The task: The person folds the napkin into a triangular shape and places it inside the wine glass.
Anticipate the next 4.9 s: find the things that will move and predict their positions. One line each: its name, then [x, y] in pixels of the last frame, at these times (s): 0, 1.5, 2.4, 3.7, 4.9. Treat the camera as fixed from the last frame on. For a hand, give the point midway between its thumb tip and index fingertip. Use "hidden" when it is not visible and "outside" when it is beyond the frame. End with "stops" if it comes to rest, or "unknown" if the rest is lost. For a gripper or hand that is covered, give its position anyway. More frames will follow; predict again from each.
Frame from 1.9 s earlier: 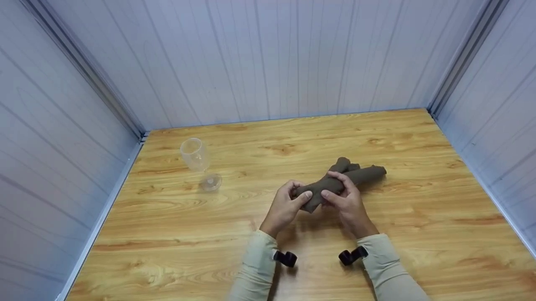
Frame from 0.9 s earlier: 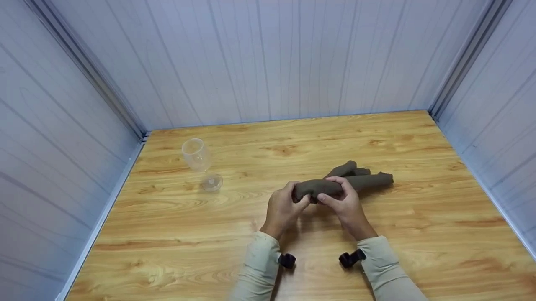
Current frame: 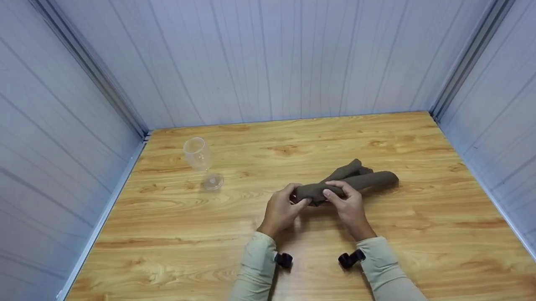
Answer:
left hand: [304, 192] [283, 189] [249, 183] [198, 169] [194, 158]

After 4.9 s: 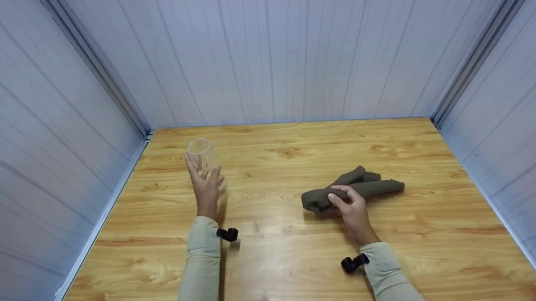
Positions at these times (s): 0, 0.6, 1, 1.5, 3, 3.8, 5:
dark olive cloth napkin: [351, 189] [352, 188] [352, 189] [352, 189] [355, 187] [361, 186] [366, 186]
clear wine glass: [205, 165] [215, 167] [219, 168] [225, 169] [252, 173] [269, 175] [287, 177]
left hand: [198, 158] [204, 160] [211, 157] [219, 156] [248, 161] [266, 163] [286, 167]
right hand: [327, 189] [327, 189] [327, 189] [328, 189] [330, 188] [335, 186] [343, 185]

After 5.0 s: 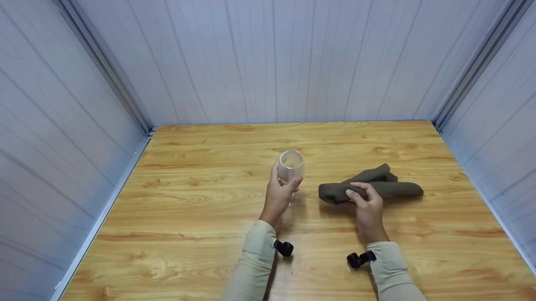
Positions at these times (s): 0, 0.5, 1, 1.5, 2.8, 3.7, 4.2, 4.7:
dark olive cloth napkin: [368, 186] [372, 185] [376, 181] [374, 172] [362, 149] [365, 136] [366, 127] [360, 124]
clear wine glass: [291, 176] [297, 177] [304, 178] stops
left hand: [289, 166] [296, 166] [304, 167] stops
right hand: [345, 185] [352, 182] [360, 177] [359, 167] [341, 151] [331, 148] [323, 150] [320, 152]

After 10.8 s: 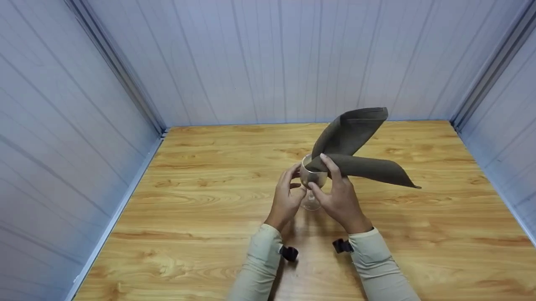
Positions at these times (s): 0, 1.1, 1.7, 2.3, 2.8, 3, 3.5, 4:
dark olive cloth napkin: [342, 153] [345, 153] [345, 153] [345, 145] [341, 141] [338, 140] [339, 140] [332, 139]
left hand: [302, 172] [320, 162] [322, 159] [312, 154] [304, 151] [301, 155] [307, 151] [296, 151]

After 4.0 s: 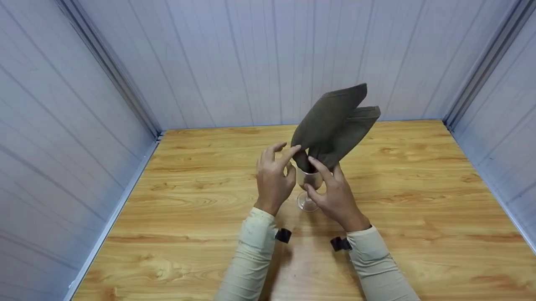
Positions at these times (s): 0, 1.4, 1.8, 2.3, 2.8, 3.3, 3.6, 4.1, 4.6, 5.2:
dark olive cloth napkin: [327, 139] [316, 152] [317, 155] stops
left hand: [291, 152] [286, 155] [284, 156] [283, 157] [284, 160] [285, 167] [285, 168] [287, 171] [283, 169] [281, 177]

